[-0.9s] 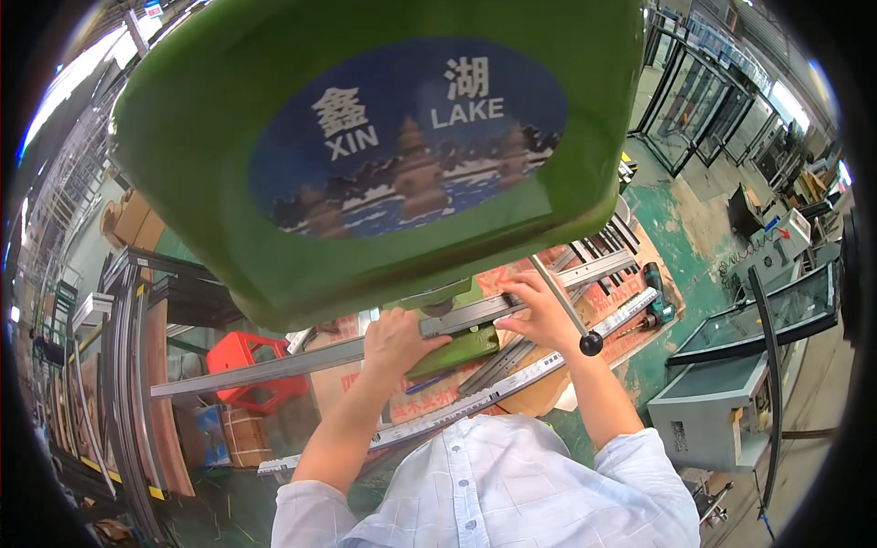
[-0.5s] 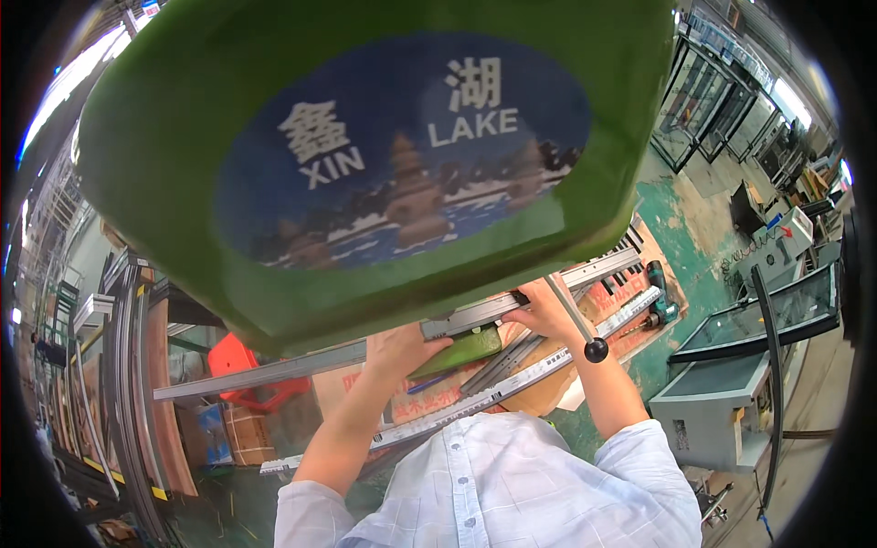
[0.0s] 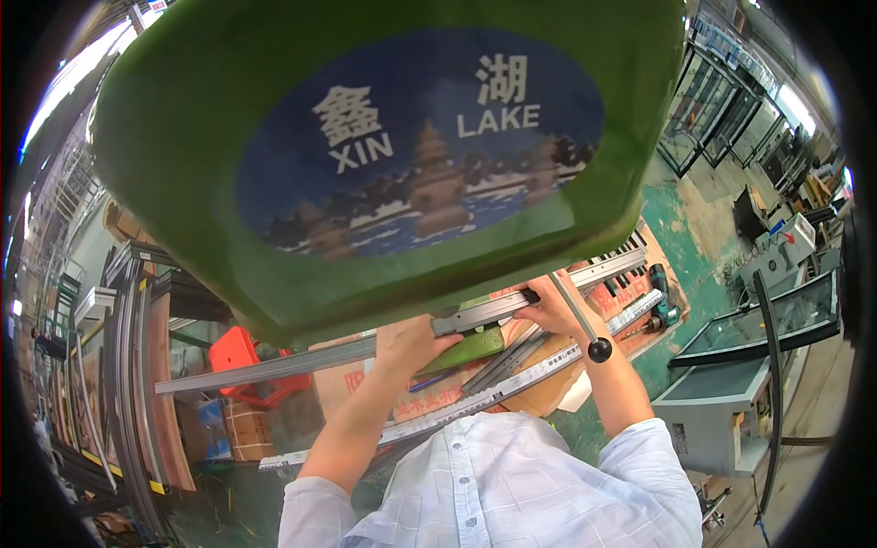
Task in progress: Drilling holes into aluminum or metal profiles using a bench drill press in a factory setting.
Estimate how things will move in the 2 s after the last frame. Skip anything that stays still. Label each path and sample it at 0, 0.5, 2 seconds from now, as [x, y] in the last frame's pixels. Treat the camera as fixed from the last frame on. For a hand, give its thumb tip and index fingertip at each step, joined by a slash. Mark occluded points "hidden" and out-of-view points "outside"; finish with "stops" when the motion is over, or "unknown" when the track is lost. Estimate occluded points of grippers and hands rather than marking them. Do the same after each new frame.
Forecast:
left hand: [460, 337]/[429, 311] [454, 339]/[430, 307] [448, 342]/[412, 337]
right hand: [519, 316]/[519, 289] [522, 312]/[521, 289] [603, 23]/[580, 52]

